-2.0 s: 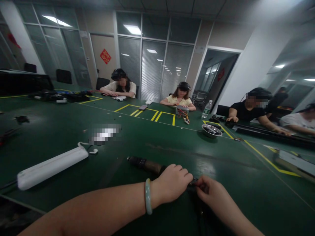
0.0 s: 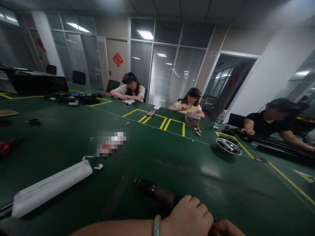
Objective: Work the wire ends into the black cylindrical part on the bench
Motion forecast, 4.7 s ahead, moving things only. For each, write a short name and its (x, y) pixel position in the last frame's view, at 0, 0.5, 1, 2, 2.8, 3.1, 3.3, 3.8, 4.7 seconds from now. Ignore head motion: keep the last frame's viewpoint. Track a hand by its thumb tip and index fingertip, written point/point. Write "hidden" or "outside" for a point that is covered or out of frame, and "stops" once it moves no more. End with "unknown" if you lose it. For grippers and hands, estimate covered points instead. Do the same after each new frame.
black cylindrical electric screwdriver with cord: (170, 199) (169, 198) (169, 200) (169, 213) stops
left hand: (212, 230)/(205, 221) (209, 222)/(204, 219) (211, 235)/(208, 227) outside outside outside outside outside outside

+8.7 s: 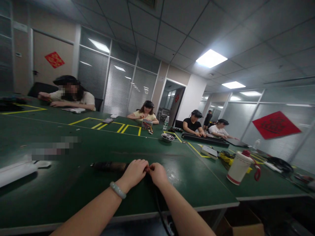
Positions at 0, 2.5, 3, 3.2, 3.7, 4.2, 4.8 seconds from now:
black cylindrical electric screwdriver with cord: (120, 167) (226, 179) (206, 179) (197, 179) (172, 179) (115, 168) (115, 168)
left hand: (145, 171)/(147, 169) (147, 175)/(150, 176) (146, 176)/(149, 177) (146, 176)/(149, 177) (155, 184)/(159, 166) (143, 164)/(140, 168) (141, 175)/(142, 166)
right hand: (148, 170)/(149, 170) (234, 190)/(233, 193) unknown

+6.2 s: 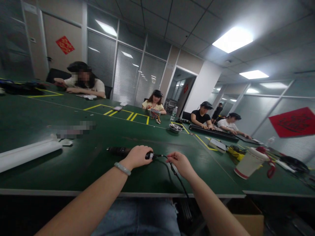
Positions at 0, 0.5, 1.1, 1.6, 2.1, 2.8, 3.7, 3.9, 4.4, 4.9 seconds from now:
black cylindrical electric screwdriver with cord: (127, 152) (131, 153) stops
left hand: (152, 160)/(153, 153) (156, 159)/(157, 156) (157, 158)/(158, 154) stops
right hand: (169, 158)/(168, 157) (165, 168)/(166, 161) (161, 152)/(158, 148) (162, 162)/(163, 160) (162, 159)/(161, 158) (163, 157)/(163, 156) (162, 160)/(162, 161) stops

